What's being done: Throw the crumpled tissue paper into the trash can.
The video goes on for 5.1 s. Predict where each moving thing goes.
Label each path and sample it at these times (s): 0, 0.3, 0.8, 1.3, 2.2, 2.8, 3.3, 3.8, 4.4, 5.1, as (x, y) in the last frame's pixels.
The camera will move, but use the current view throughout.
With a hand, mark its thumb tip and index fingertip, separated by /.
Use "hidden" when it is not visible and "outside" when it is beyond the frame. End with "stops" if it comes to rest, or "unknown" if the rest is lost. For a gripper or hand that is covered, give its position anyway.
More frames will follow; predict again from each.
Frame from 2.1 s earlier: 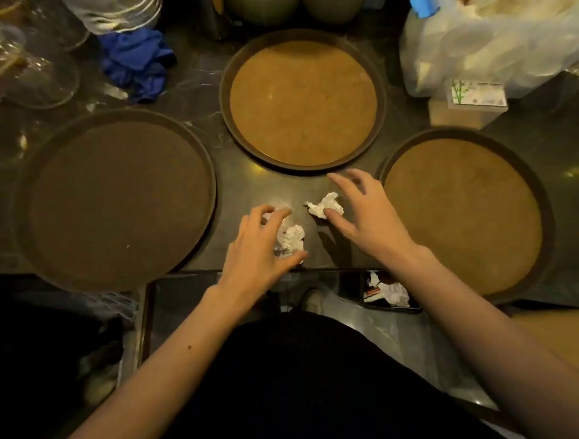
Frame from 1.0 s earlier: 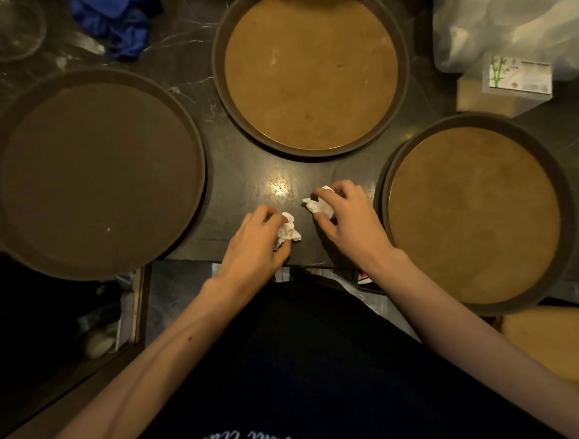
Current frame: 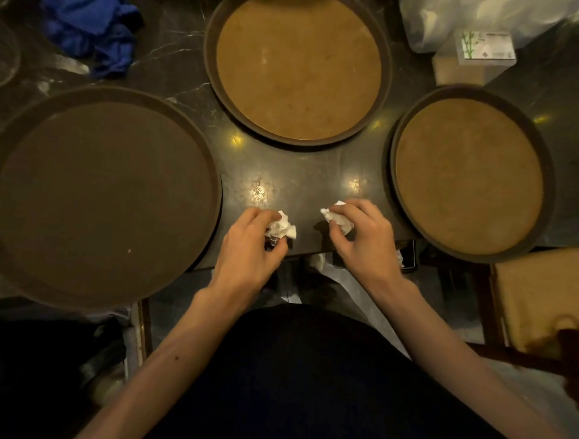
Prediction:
crumpled white tissue: (281, 228) (303, 255) (415, 368) outside outside (517, 344) (424, 276) (396, 264) (381, 254) (392, 261)
crumpled white tissue: (338, 219) (355, 249) (462, 365) outside outside (540, 347) (449, 289) (411, 273) (398, 262) (410, 266)
left hand: (286, 237)/(282, 216) (305, 265)/(304, 246) (420, 380)/(420, 361) outside outside/(524, 438) (521, 350)/(517, 334) (422, 282)/(426, 273) (398, 268)/(394, 261) (382, 261)/(379, 253) (394, 266)/(390, 256)
right hand: (335, 224)/(332, 212) (349, 253)/(349, 238) (459, 372)/(458, 356) outside outside (537, 348)/(534, 335) (449, 291)/(447, 281) (411, 274)/(411, 265) (398, 264)/(400, 252) (414, 270)/(415, 259)

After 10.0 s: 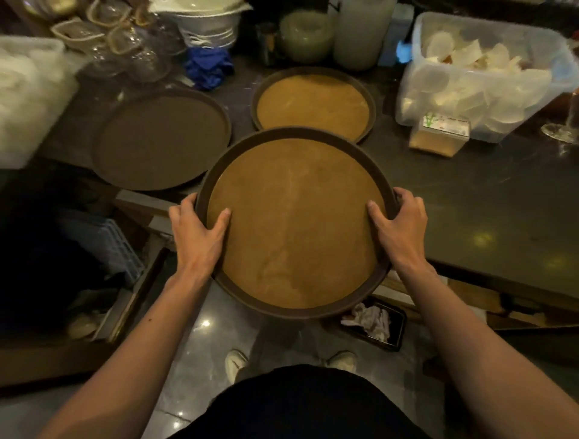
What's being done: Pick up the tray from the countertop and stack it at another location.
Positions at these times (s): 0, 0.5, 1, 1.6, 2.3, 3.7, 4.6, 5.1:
round tray with tan liner: (296, 223) (144, 227) (163, 184) (172, 147) (166, 146) (162, 141) stops
left hand: (221, 209)/(190, 193) (59, 224)/(24, 215) (92, 178)/(60, 173) (114, 142)/(85, 140) (117, 144)/(90, 138) (121, 132)/(112, 122) (261, 85)/(260, 68) (291, 91)/(285, 79)
right hand: (364, 199)/(387, 187) (213, 187)/(239, 170) (217, 146)/(239, 134) (219, 118)/(236, 110) (213, 120)/(232, 111) (209, 121)/(216, 107) (303, 92)/(314, 72) (351, 89)/(362, 72)

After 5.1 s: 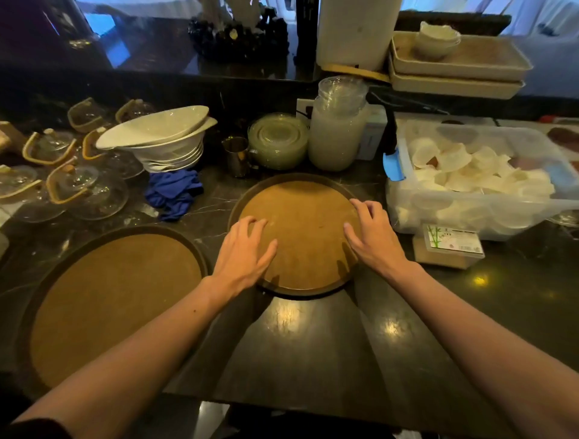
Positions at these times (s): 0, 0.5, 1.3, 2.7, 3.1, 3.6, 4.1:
round tray with tan liner: (300, 234) (301, 235) (299, 240) (155, 289) (61, 328) (93, 305) (111, 313)
left hand: (275, 240)/(265, 219) (261, 229)/(242, 208) (260, 228)/(228, 213) (50, 288)/outside outside outside (17, 325)/outside
right hand: (344, 223)/(352, 200) (351, 222)/(365, 205) (348, 228)/(371, 218) (237, 263)/(274, 230) (152, 293)/(197, 250) (161, 268)/(196, 232) (175, 274)/(201, 254)

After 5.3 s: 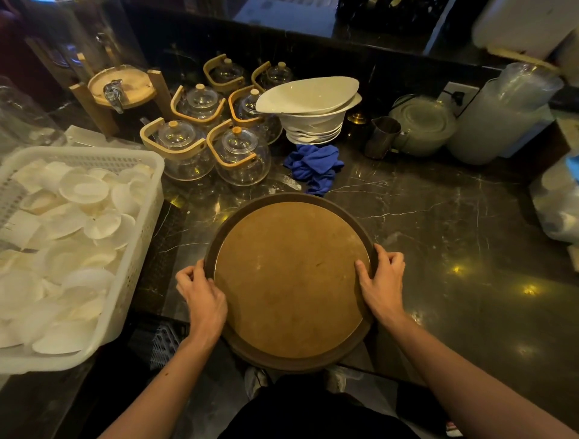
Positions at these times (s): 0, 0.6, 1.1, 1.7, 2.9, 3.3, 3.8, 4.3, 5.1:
round tray with tan liner: (291, 281) (291, 280) (295, 287) (253, 424) hidden hidden hidden hidden hidden
left hand: (208, 281)/(204, 261) (216, 270)/(201, 260) (210, 286)/(197, 282) outside unknown
right hand: (357, 260)/(377, 244) (362, 257)/(376, 238) (367, 258)/(375, 238) (303, 298)/(289, 265) unknown

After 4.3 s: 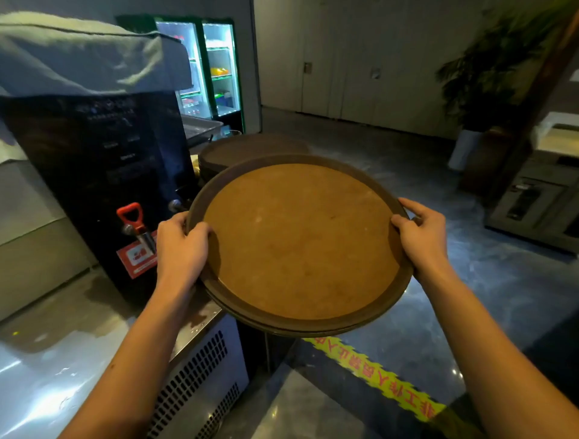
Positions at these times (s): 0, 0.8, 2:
round tray with tan liner: (300, 242) (282, 155) (263, 155)
left hand: (210, 222)/(213, 216) (237, 149)/(224, 153) (234, 160)/(209, 151)
right hand: (395, 213)/(400, 195) (327, 134)/(325, 130) (291, 135)/(289, 136)

